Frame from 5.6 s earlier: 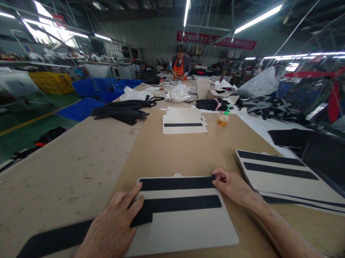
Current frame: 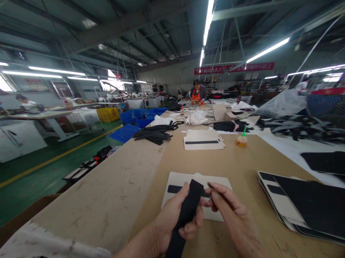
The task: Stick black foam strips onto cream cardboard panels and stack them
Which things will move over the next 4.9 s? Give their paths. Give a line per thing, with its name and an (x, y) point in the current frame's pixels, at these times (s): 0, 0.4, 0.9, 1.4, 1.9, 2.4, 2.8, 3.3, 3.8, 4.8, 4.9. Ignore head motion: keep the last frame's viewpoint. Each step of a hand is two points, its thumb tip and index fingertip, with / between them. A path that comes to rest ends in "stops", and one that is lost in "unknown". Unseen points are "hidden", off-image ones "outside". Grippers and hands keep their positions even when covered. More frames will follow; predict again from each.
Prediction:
black foam strip: (183, 222) (195, 219) (202, 221) (215, 207) (214, 231) (211, 225) (209, 226) (233, 222) (233, 226) (232, 188) (226, 186)
black foam strip: hidden hidden hidden hidden hidden hidden hidden (203, 224) (182, 243) (178, 202) (178, 197)
left hand: (188, 183)/(208, 205) (195, 184)/(209, 210) (200, 190)/(212, 215) (226, 209)/(222, 212) (221, 204)/(225, 213) (225, 221)/(219, 208) (223, 218)/(218, 207) (224, 250)/(217, 236) (217, 229)/(213, 223) (167, 201)/(175, 194) (167, 200)/(175, 187)
right hand: (213, 191)/(207, 185) (212, 204)/(208, 187) (214, 208)/(208, 191) (225, 201)/(220, 194) (228, 203)/(222, 200) (244, 196)/(241, 194) (237, 200)/(229, 199) (264, 188)/(265, 190) (283, 222)/(281, 200) (205, 176)/(211, 183) (199, 176)/(204, 181)

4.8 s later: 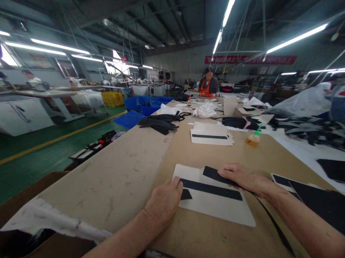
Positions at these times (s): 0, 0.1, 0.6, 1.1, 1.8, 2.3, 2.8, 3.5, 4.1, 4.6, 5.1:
cream cardboard panel: (211, 193) (211, 193) (211, 193) (211, 193) (211, 193) (211, 193) (211, 193) (211, 193) (204, 191) (204, 203) (335, 219)
black foam strip: (248, 189) (240, 187) (195, 174) (195, 174) (208, 177) (205, 178) (205, 178) (204, 176) (198, 174) (195, 184) (313, 188)
black foam strip: (184, 195) (185, 190) (183, 188) (183, 188) (183, 188) (182, 188) (182, 188) (162, 207) (179, 181) hidden hidden
left hand: (174, 193)/(182, 187) (173, 192)/(182, 180) (174, 190)/(181, 180) (172, 191)/(182, 179) (171, 190)/(182, 179) (170, 190)/(181, 178) (170, 189)/(181, 178) (183, 179)/(191, 168) (173, 180)/(180, 169) unknown
right hand: (217, 173)/(223, 181) (209, 172)/(213, 178) (187, 168)/(190, 171) (187, 169)/(190, 173) (230, 176)/(231, 176) (230, 176)/(233, 179) (230, 175)/(232, 178) (235, 181)/(223, 177) (248, 190)/(237, 182) (235, 196)/(239, 178) outside

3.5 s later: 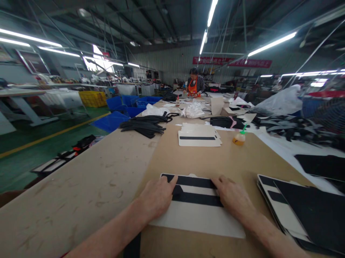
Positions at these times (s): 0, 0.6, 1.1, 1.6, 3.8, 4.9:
cream cardboard panel: (197, 204) (190, 202) (189, 214) (308, 214) (292, 198) (292, 198)
black foam strip: (193, 182) (185, 180) (180, 190) (285, 183) (290, 185) (290, 185)
cream cardboard panel: (197, 138) (197, 138) (197, 138) (197, 138) (197, 138) (195, 220)
black foam strip: (141, 231) (164, 193) hidden hidden (173, 168) outside
left hand: (167, 191)/(177, 176) (157, 192)/(165, 178) unknown
right hand: (223, 187)/(212, 182) (237, 196)/(226, 187) (224, 205)/(227, 184) outside (212, 149)/(211, 150) outside/(205, 229)

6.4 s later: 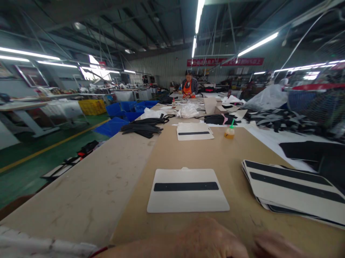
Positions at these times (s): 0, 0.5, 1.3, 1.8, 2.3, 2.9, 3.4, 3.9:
black foam strip: (230, 211) (210, 210) (195, 177) (189, 182) stops

